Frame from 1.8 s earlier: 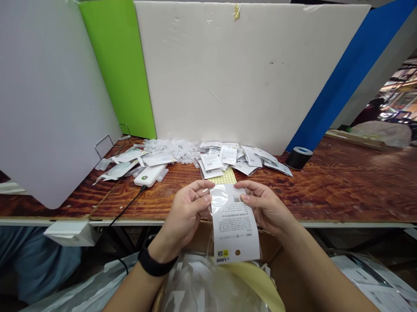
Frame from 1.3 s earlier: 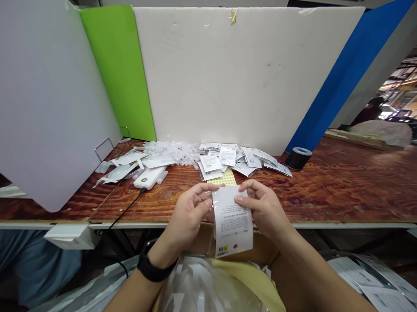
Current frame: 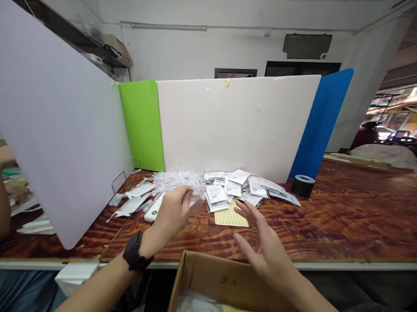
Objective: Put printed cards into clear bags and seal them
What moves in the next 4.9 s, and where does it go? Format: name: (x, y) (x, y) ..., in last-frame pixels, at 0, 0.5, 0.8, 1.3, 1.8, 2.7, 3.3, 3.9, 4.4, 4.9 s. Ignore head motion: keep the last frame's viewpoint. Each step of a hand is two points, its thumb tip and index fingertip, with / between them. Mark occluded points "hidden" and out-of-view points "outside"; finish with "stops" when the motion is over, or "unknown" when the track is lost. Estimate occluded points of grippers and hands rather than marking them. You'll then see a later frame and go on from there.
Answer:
printed card in clear bag: (190, 199) (245, 268) (253, 250) (240, 254) (240, 261) (265, 263) (263, 271) (235, 253) (235, 247) (250, 258)
white adhesive backing strip: hidden (240, 209) (256, 199) (247, 205) (246, 209) (255, 225) (263, 237) (281, 232) hidden hidden
left hand: (190, 192)/(195, 196) (226, 193)/(235, 204) (241, 215)/(248, 215) (231, 211)/(233, 212) (230, 213)/(234, 217) (256, 249)/(262, 231) (258, 253)/(266, 238) (228, 214)/(224, 220) (223, 210)/(220, 214) (232, 217)/(231, 218)
right hand: (238, 231)/(242, 200) (255, 240)/(245, 224) (262, 229)/(259, 216) (246, 238)/(250, 227) (246, 243)/(249, 231) (265, 237)/(258, 238) (267, 233)/(266, 245) (302, 249)/(297, 257) (246, 251)/(255, 276) (262, 234)/(257, 215)

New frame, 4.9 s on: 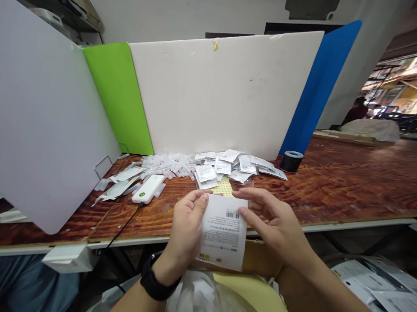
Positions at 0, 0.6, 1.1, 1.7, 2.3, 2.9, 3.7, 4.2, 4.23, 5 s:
printed card in clear bag: (223, 231) (222, 233) (236, 239) (239, 237) (227, 230) (228, 224) (227, 248) (222, 244) (222, 244) (225, 234)
left hand: (211, 193)/(212, 194) (209, 192)/(209, 194) (215, 206)/(214, 212) (217, 218)/(215, 209) (219, 204)/(207, 198) (222, 207)/(217, 187) (226, 216)/(233, 210) (224, 218)/(234, 209) (224, 218)/(234, 209) (227, 220)/(237, 204)
right hand: (241, 206)/(239, 189) (244, 200)/(243, 181) (258, 209)/(249, 211) (254, 213)/(253, 206) (229, 205)/(239, 198) (233, 198)/(242, 195) (229, 207)/(223, 211) (223, 212)/(218, 211) (222, 212)/(217, 212) (234, 193)/(234, 201)

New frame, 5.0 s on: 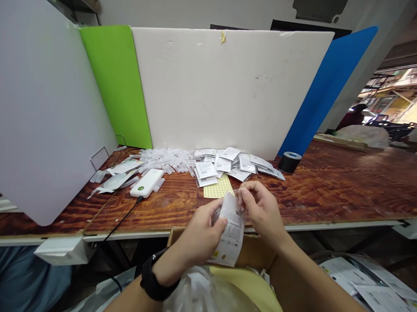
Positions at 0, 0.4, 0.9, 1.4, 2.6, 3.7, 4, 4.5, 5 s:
printed card in clear bag: (229, 231) (227, 228) (230, 225) (224, 223) (228, 227) (225, 223) (225, 223) (238, 244) (240, 248)
left hand: (231, 217)/(241, 202) (229, 211)/(234, 198) (228, 213)/(235, 205) (224, 209)/(230, 202) (236, 216)/(236, 208) (221, 193)/(229, 206) (220, 193)/(228, 201) (214, 205)/(214, 191) (210, 220)/(220, 224)
right hand: (239, 191)/(239, 199) (233, 195)/(234, 196) (239, 193)/(239, 201) (232, 198)/(232, 200) (268, 174)/(257, 173) (241, 198)/(237, 199) (240, 199)/(236, 201) (251, 205)/(242, 198) (262, 215)/(260, 219)

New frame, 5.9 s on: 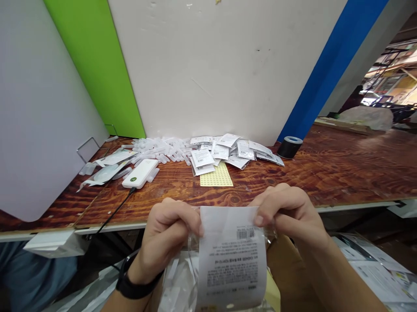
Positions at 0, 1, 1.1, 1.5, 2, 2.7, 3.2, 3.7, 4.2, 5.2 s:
printed card in clear bag: (232, 257) (221, 226) (228, 218) (227, 229) (231, 149) (229, 159) stops
printed card in clear bag: (105, 174) (105, 174) (105, 174) (105, 174) (105, 174) (160, 184) (224, 207) (210, 209) (228, 219) (218, 234)
white adhesive backing strip: hidden hidden hidden hidden hidden hidden hidden (224, 164) (227, 173) (234, 192)
left hand: (198, 223)/(206, 240) (203, 198)/(192, 199) (207, 199)/(201, 201) (198, 196)/(194, 193) (128, 185)/(133, 175) (135, 151)/(140, 159) (206, 164)/(219, 168) (205, 170)/(210, 177) (233, 202)/(235, 190) (230, 200)/(233, 191)
right hand: (263, 219)/(263, 232) (233, 197)/(234, 191) (226, 197)/(233, 186) (235, 196)/(238, 196) (236, 168)/(236, 162) (212, 197)/(217, 162) (234, 194)/(227, 171) (233, 188)/(228, 176) (239, 191)/(228, 191) (234, 184)/(234, 198)

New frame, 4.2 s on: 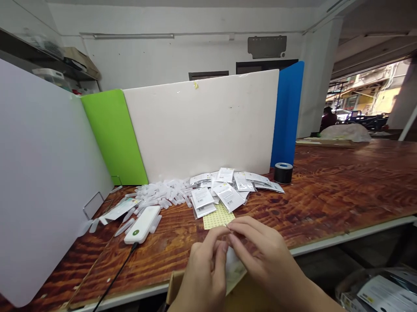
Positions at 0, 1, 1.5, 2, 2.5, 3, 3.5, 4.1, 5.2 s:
printed card in clear bag: (233, 267) (227, 288) (227, 288) (217, 261) (213, 256) (226, 265) (241, 281) (248, 294) (221, 269)
white adhesive backing strip: (223, 215) (233, 234) (234, 235) (287, 195) hidden hidden hidden hidden hidden
left hand: (233, 245)/(234, 231) (231, 244)/(233, 233) (230, 243)/(234, 237) (207, 217)/(205, 223) (204, 219)/(203, 223) (210, 220)/(209, 223) (213, 236)/(211, 223) (210, 255)/(214, 264) (212, 237)/(212, 230)
right hand: (236, 233)/(226, 234) (232, 226)/(235, 241) (231, 230)/(236, 244) (288, 201)/(281, 203) unknown

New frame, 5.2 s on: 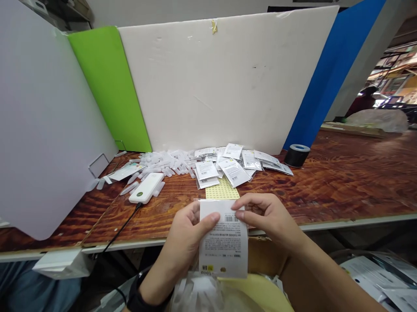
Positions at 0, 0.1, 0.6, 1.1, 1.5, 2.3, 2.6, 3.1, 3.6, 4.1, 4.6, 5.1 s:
printed card in clear bag: (223, 238) (225, 241) (220, 242) (220, 240) (220, 245) (224, 185) (225, 172) (237, 183) stops
printed card in clear bag: (125, 172) (125, 172) (125, 172) (125, 172) (125, 172) (125, 172) (125, 172) (112, 168) (208, 241) (233, 222) (223, 225) (240, 227)
left hand: (217, 209)/(216, 202) (218, 210)/(219, 206) (217, 215)/(221, 208) (215, 210)/(219, 208) (218, 211)/(223, 215) (170, 204)/(177, 199) (114, 176)/(108, 170) (106, 148)/(109, 153) (210, 171)/(207, 183) (224, 183)/(233, 181) (220, 183)/(226, 188) (241, 211)/(248, 200)
right hand: (233, 214)/(233, 213) (228, 215)/(233, 211) (226, 218)/(236, 212) (222, 213)/(230, 207) (220, 213)/(227, 213) unknown

